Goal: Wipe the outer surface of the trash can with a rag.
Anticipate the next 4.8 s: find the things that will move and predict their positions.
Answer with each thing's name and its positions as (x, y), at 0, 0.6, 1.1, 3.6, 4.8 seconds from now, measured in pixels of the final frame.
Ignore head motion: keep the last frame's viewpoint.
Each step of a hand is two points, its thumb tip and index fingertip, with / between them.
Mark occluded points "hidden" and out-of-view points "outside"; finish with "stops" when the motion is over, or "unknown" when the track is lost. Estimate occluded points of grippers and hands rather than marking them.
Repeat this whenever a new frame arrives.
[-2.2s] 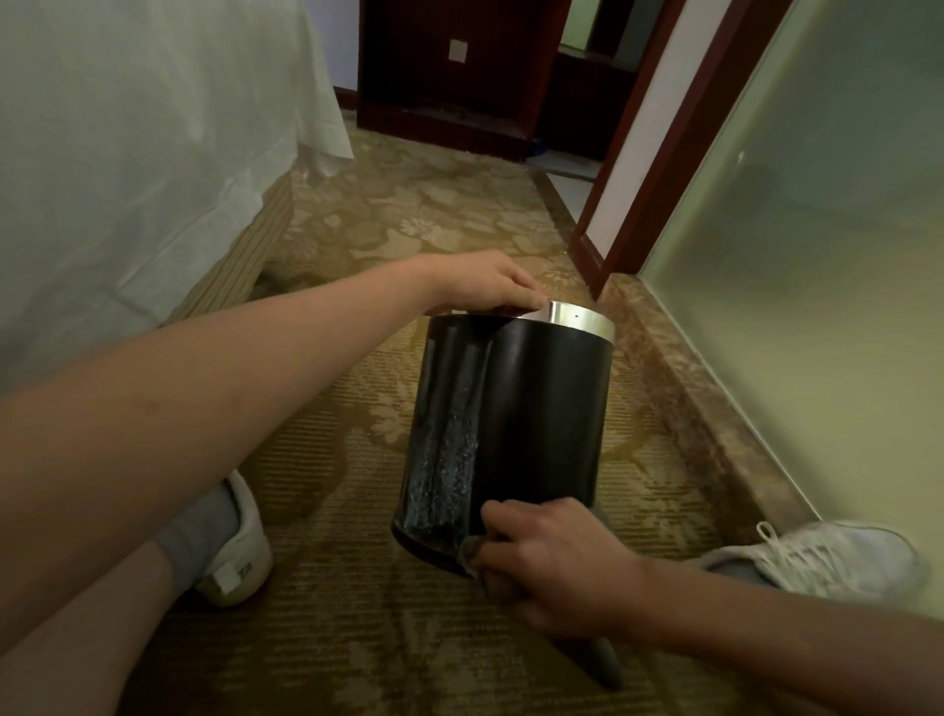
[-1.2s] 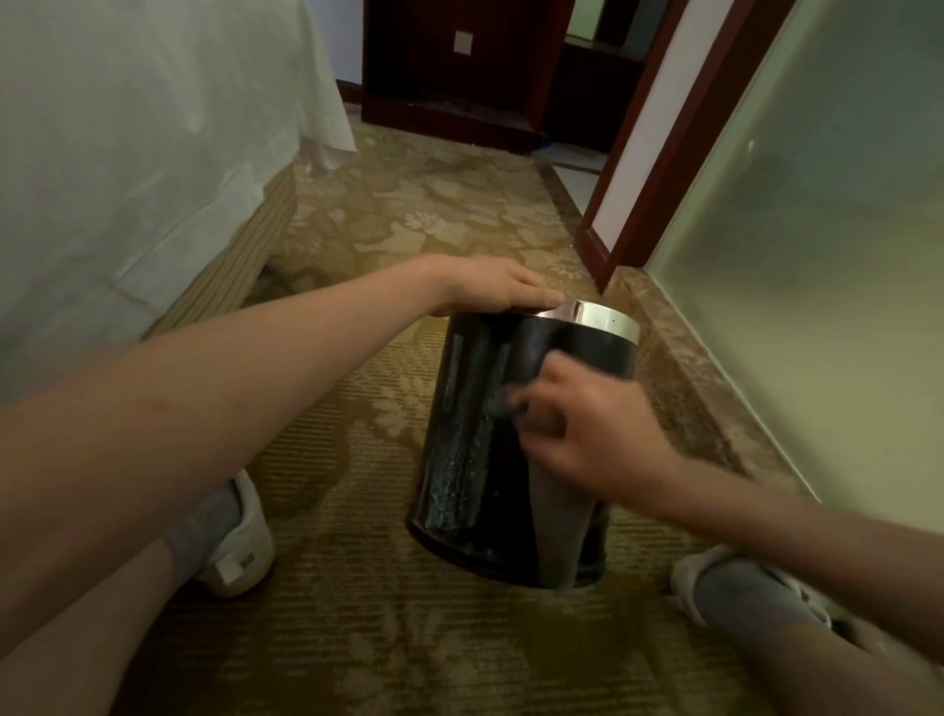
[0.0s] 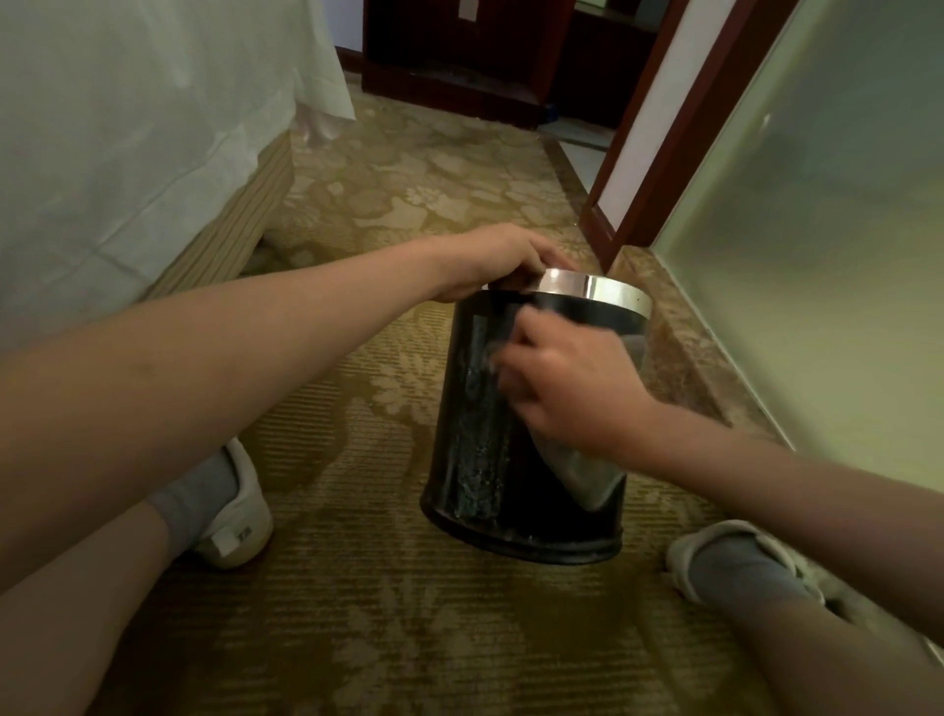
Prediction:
black trash can with silver rim: (535, 416) (540, 411) (542, 410) (554, 421) (553, 413)
gray rag: (575, 435) (564, 390) (583, 514) (573, 528) (564, 481)
left hand: (539, 275)/(577, 277) (537, 272)/(540, 289) (531, 270)/(539, 280) (557, 273)/(569, 284) (568, 276)/(569, 292)
right hand: (503, 408)/(503, 385) (524, 320)/(524, 303) (499, 583)/(483, 547) (470, 585)/(448, 557) (489, 465)/(472, 447)

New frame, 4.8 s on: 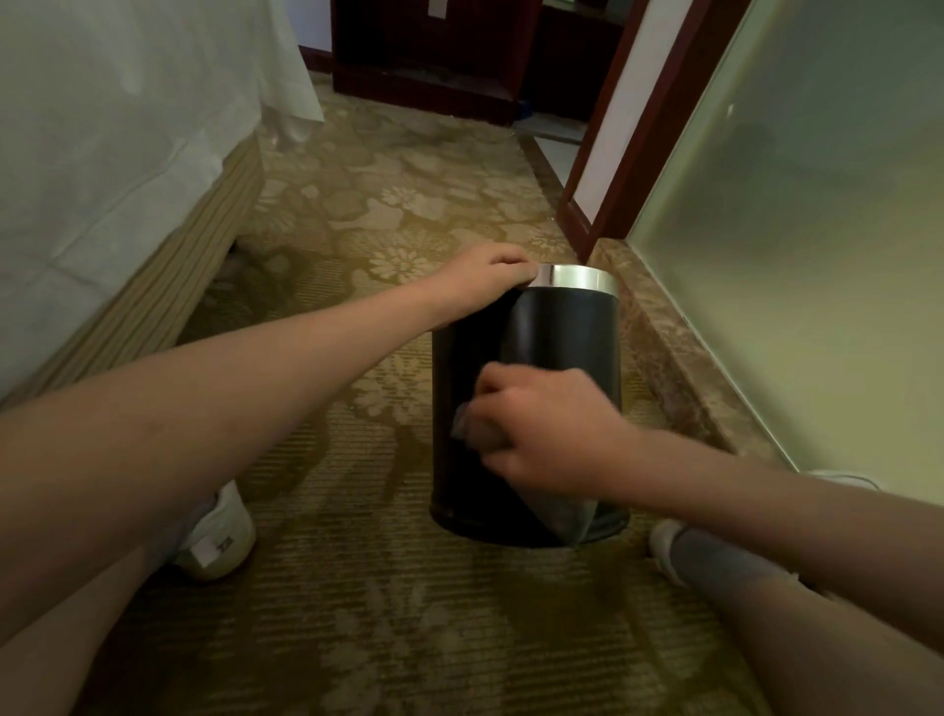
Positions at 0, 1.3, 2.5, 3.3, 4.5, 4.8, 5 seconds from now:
black trash can with silver rim: (528, 406) (470, 375) (400, 410) (397, 438) (496, 437) (490, 443) (505, 454)
gray rag: (538, 472) (585, 482) (534, 471) (514, 547) (617, 534) (598, 541) (604, 561)
left hand: (537, 270)/(538, 286) (417, 250)/(407, 287) (359, 248)/(323, 297) (424, 257)/(374, 302) (548, 274)/(488, 293) (513, 291)/(443, 320) (566, 296)/(481, 316)
right hand: (464, 461)/(447, 444) (567, 490)/(559, 464) (544, 419)/(542, 432) (539, 475)/(522, 496) (610, 505)/(604, 517) (596, 486)/(605, 519) (595, 508)/(598, 536)

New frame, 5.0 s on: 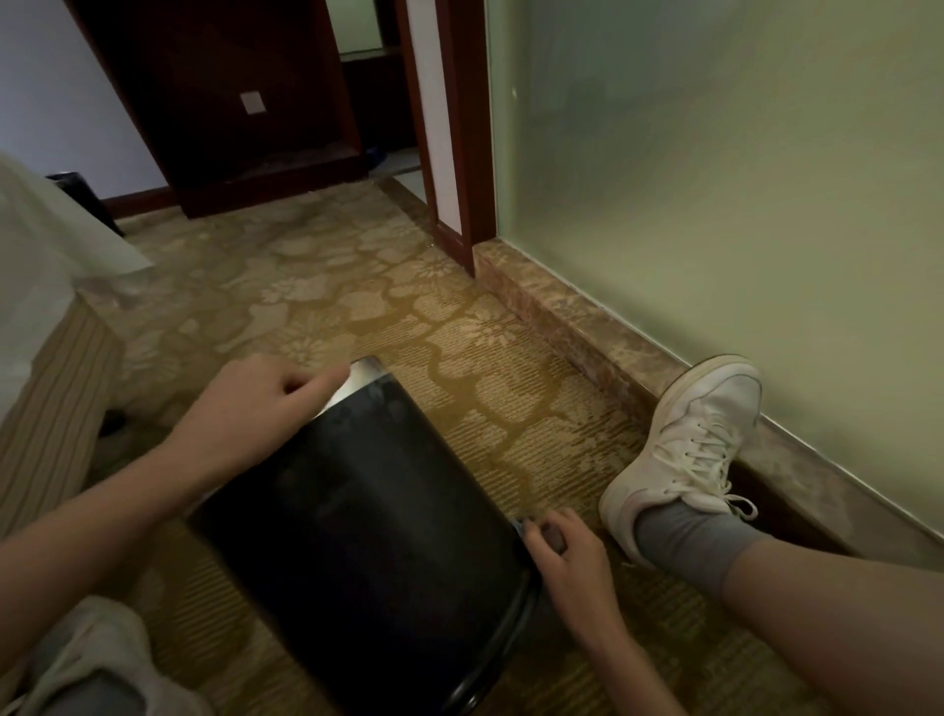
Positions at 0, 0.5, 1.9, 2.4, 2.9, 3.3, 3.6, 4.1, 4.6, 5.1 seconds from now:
black trash can with silver rim: (369, 539) (336, 566) (380, 550) (373, 549) (385, 570) (387, 566) (395, 547) (392, 533) (395, 544) (324, 584)
gray rag: (546, 576) (517, 622) (552, 556) (520, 418) (479, 448) (461, 405) (380, 400) (399, 404) (522, 447) (339, 446)
left hand: (357, 362)/(297, 414) (306, 386)/(294, 413) (273, 439)/(216, 502) (264, 435)/(209, 498) (308, 441)/(254, 506) (316, 426)/(304, 498) (344, 390)/(334, 437) (346, 362)/(356, 405) (358, 377)/(322, 423) (262, 383)/(253, 415)
right hand: (522, 525)/(528, 555) (498, 533)/(502, 559) (512, 504)/(516, 528) (484, 406)/(499, 376) (461, 419)/(473, 413) (438, 382)/(447, 382) (352, 416)/(390, 377) (386, 396)/(415, 369) (493, 435)/(511, 438) (318, 435)/(349, 405)

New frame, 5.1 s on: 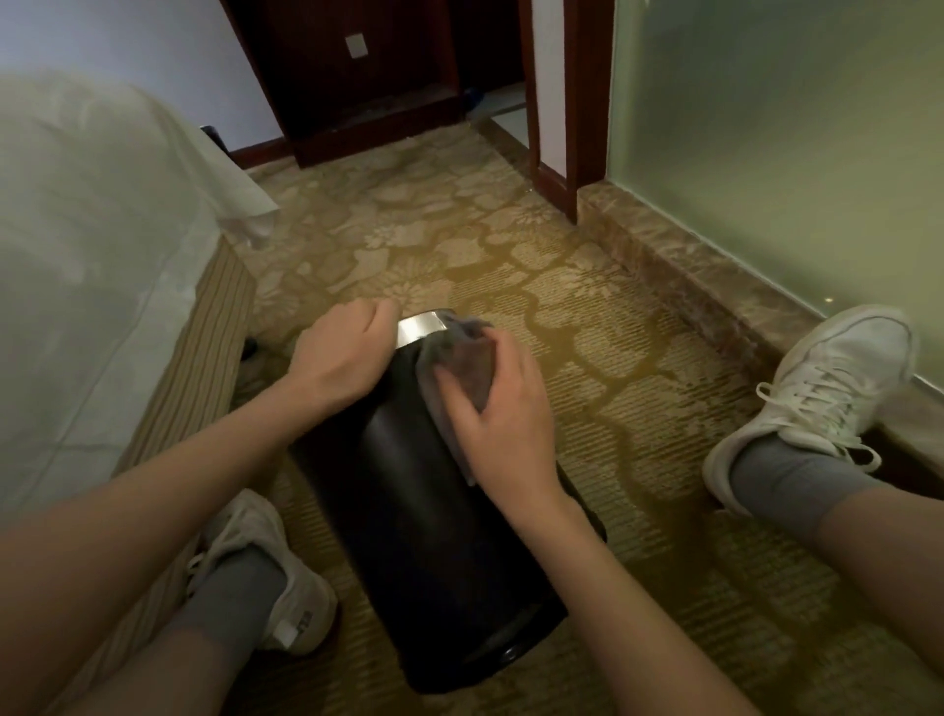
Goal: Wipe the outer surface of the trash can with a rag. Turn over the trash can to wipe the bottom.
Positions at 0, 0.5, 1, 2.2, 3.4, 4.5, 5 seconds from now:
black trash can with silver rim: (440, 502) (433, 521) (437, 527) (531, 472) (454, 450) hidden hidden
gray rag: (457, 376) (401, 346) (506, 354) (534, 352) (584, 449) hidden hidden
left hand: (389, 310)/(379, 341) (358, 326)/(357, 364) (365, 330)/(347, 395) (529, 272)/(483, 335) (413, 280)/(382, 333) unknown
right hand: (439, 364)/(467, 339) (396, 357)/(425, 318) (487, 342)/(509, 330) (511, 351)/(549, 322) (571, 434)/(584, 438) unknown

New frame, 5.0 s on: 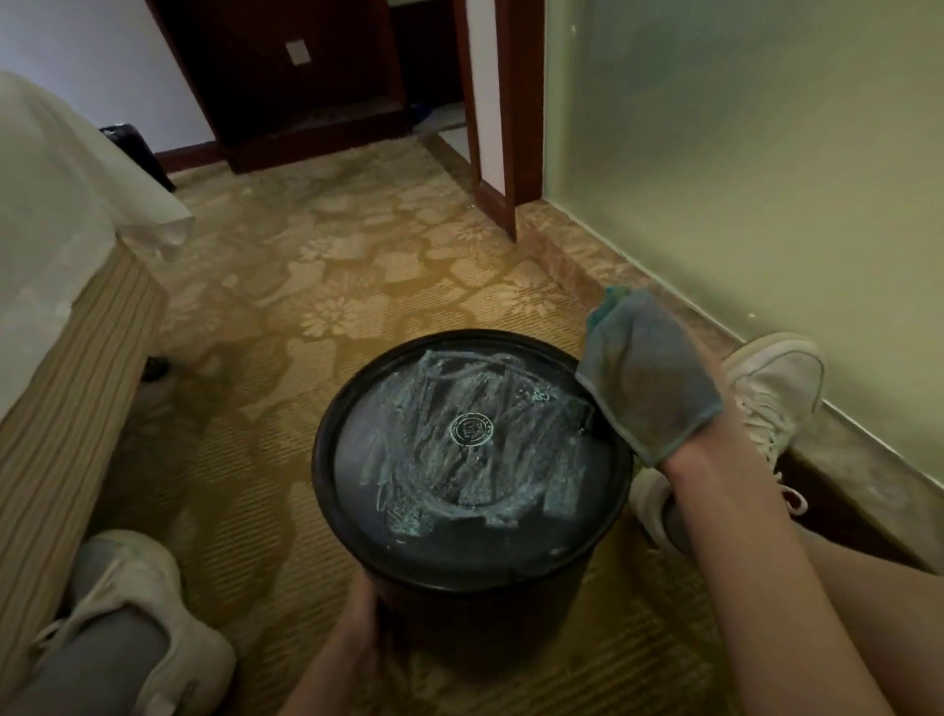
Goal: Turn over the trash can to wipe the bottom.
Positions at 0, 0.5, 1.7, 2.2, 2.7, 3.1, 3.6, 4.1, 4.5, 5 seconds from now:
black trash can with silver rim: hidden (494, 497) (470, 510) stops
gray rag: hidden (634, 374) (613, 406) (675, 481) (645, 561) (555, 603) (671, 463) (549, 612) (660, 465) (544, 596)

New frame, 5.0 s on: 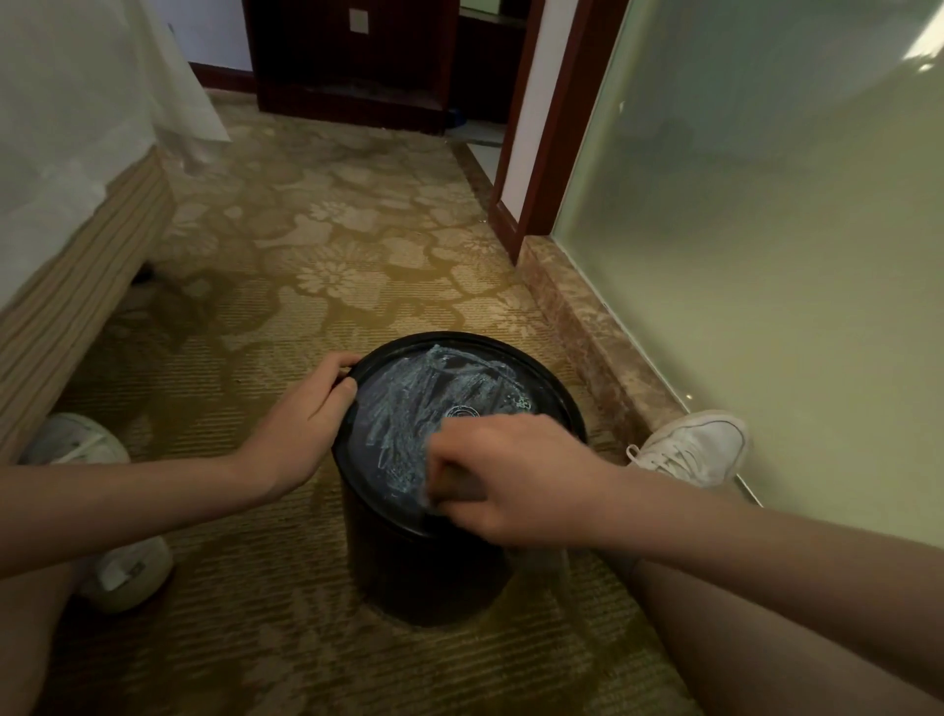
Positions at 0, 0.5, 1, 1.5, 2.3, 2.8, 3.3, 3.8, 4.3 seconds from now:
black trash can with silver rim: (450, 472) (456, 474) (450, 475) (448, 472) (433, 475) (430, 475) (451, 471) (457, 464) (461, 467)
gray rag: (509, 531) (592, 473) (496, 544) (553, 506) (456, 519) (498, 527) (612, 452) (574, 417) (613, 442)
left hand: (358, 373)/(374, 360) (360, 372)/(374, 362) (354, 375)/(371, 364) (358, 370)/(372, 360) (329, 388)/(368, 361) (341, 385)/(368, 350) (353, 385)/(379, 351) (352, 399)/(380, 355) (359, 396)/(387, 362)
right hand: (434, 504)/(430, 476) (529, 404)/(540, 396) (392, 496)/(392, 473) (511, 512)/(487, 483) (343, 456)/(345, 416) (406, 510)/(408, 481) (551, 421)/(552, 407) (504, 353)/(502, 346) (571, 416)/(540, 402)

